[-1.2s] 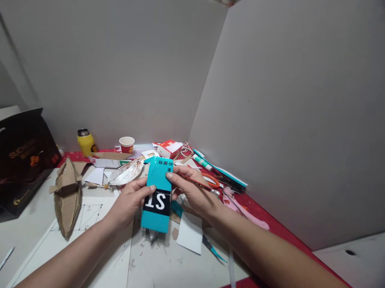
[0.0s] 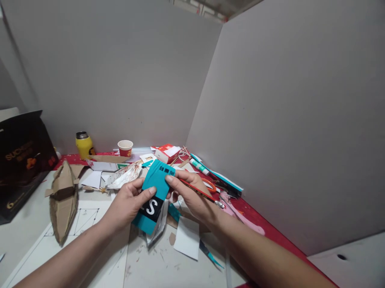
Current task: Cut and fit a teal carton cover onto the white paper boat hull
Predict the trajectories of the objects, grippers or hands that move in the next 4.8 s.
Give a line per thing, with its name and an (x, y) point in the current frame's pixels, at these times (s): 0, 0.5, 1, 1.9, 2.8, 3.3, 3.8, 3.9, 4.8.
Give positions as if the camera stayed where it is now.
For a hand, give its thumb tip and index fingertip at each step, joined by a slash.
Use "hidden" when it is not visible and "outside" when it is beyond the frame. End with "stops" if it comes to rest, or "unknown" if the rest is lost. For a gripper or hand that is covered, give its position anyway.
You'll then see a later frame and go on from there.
teal carton piece with ST lettering: (154, 198) (155, 202) (155, 200) (145, 166) (151, 171) (156, 175) (144, 166) (144, 166) (134, 170)
red pencil: (199, 192) (204, 189) (204, 188) (200, 200) (181, 195) (174, 192) (214, 210) (224, 220) hidden
left hand: (159, 187)/(164, 183) (161, 189)/(167, 186) (157, 184)/(159, 188) (152, 179)/(155, 176) (155, 188)/(159, 177) (161, 192)/(169, 185) (150, 176)/(155, 176) (150, 177)/(155, 176) (139, 176)/(137, 173)
right hand: (165, 176)/(164, 188) (169, 174)/(168, 183) (169, 173)/(170, 179) (164, 180)/(166, 185) (163, 193)/(165, 167) (158, 198)/(155, 171) (191, 187)/(187, 161) (197, 199)/(180, 171) unknown

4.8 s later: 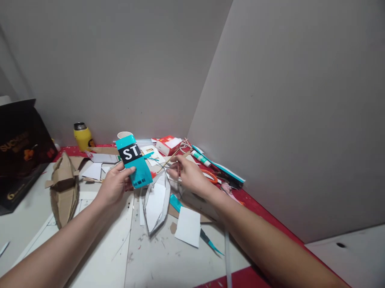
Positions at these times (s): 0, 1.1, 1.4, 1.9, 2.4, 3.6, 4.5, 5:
teal carton piece with ST lettering: (134, 161) (119, 164) (119, 179) stops
red pencil: hidden (164, 206) (164, 209) (162, 211) (168, 204) (174, 195) stops
white paper boat hull: (156, 202) (166, 243) (168, 244) (169, 242) (164, 239) (157, 224) (155, 225) (152, 227)
left hand: (140, 167)/(138, 164) (135, 180)/(127, 185) (148, 216)/(147, 213) (149, 216)/(148, 211) (151, 207)/(144, 211) (152, 198)/(145, 205) (151, 197)/(148, 205) (153, 184)/(156, 176)

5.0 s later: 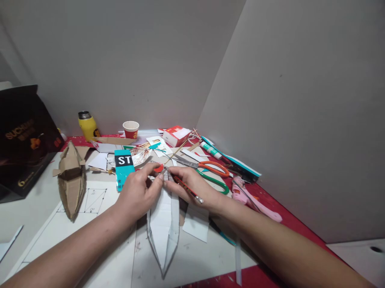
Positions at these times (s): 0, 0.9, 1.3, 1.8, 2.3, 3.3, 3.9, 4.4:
red pencil: (186, 188) (187, 189) (185, 188) (184, 192) (183, 192) (182, 187) (175, 198) (173, 188)
white paper boat hull: (163, 222) (162, 227) (160, 219) (161, 224) (160, 225) (156, 213) (162, 229) (159, 217)
left hand: (161, 176)/(163, 167) (160, 176)/(165, 178) (157, 172)/(161, 168) (159, 173)/(165, 175) (159, 174)/(164, 175) (148, 165)/(150, 167) (159, 177)/(164, 179) (151, 167)/(152, 168)
right hand: (165, 185)/(165, 186) (164, 184)/(165, 189) (163, 178)/(162, 179) (165, 177)/(165, 183) (164, 178)/(163, 185) (160, 175)/(157, 172) (163, 178)/(162, 185) (160, 181)/(157, 177)

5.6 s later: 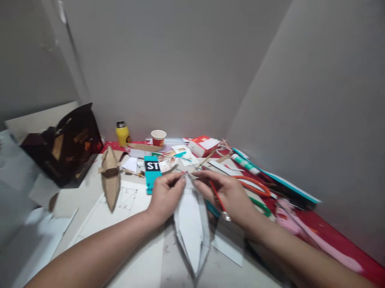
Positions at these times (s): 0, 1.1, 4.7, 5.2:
red pencil: (217, 197) (201, 184) stops
white paper boat hull: (192, 224) (187, 221) (272, 261) (266, 250)
left hand: (188, 179)/(194, 176) (192, 177)/(186, 174) (280, 284)/(277, 278) (265, 275)/(266, 266)

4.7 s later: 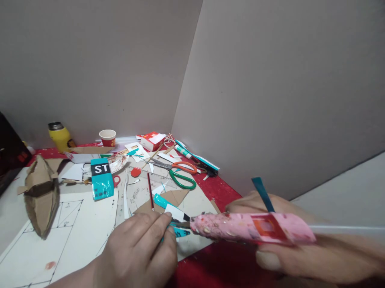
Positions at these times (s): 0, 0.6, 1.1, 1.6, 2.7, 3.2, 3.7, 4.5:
white paper boat hull: (171, 224) (170, 217) (141, 237) (140, 230) (141, 234) (139, 232) (143, 234) (150, 229)
pink hot glue gun: hidden hidden hidden (213, 194) hidden (187, 191) (195, 191) (195, 191)
left hand: (170, 239)/(175, 235) (164, 237)/(172, 229) (145, 191)/(141, 193) (148, 188)/(143, 186) (144, 193)/(140, 193) (141, 192)/(133, 191) (144, 193)/(135, 193) (148, 191)/(140, 192)

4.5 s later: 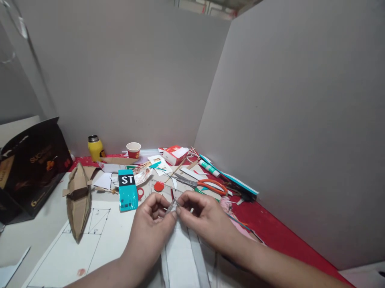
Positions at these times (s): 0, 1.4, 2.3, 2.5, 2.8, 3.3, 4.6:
white paper boat hull: (183, 256) (178, 258) (179, 257) (179, 256) (179, 256) (179, 259) (182, 244)
left hand: (179, 211)/(170, 210) (170, 210)/(177, 216) (168, 212)/(173, 225) (168, 213)/(174, 224) (168, 213)/(173, 225) (170, 214)/(176, 225) (167, 193)/(182, 201)
right hand: (181, 209)/(180, 213) (179, 217)/(178, 222) (180, 215)/(180, 222) (181, 215)/(180, 222) (181, 216)/(182, 224) (180, 216)/(181, 224) (181, 195)/(182, 195)

